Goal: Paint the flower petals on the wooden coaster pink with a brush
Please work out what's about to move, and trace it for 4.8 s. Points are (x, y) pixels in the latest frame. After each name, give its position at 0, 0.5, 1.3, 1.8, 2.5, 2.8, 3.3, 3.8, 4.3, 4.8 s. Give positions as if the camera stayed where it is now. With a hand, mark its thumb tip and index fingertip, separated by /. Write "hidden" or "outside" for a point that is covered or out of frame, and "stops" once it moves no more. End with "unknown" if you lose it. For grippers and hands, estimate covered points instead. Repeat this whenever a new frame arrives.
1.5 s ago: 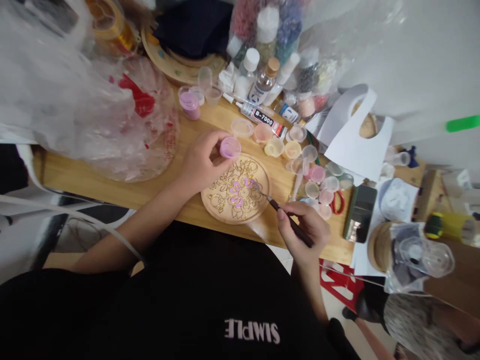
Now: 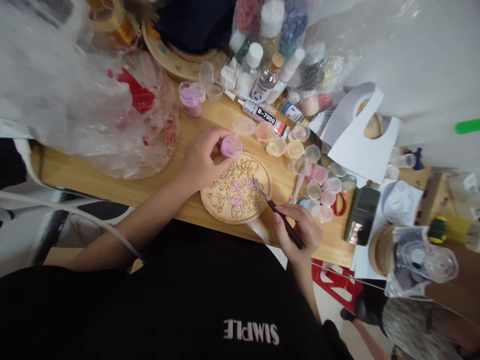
right hand: (275, 214)/(274, 214) (276, 215)/(274, 214) (274, 216)/(271, 215) (290, 215)/(286, 214) (288, 210)/(282, 212) (288, 209)/(282, 212) (288, 208)/(283, 212) (290, 209)/(282, 213) stops

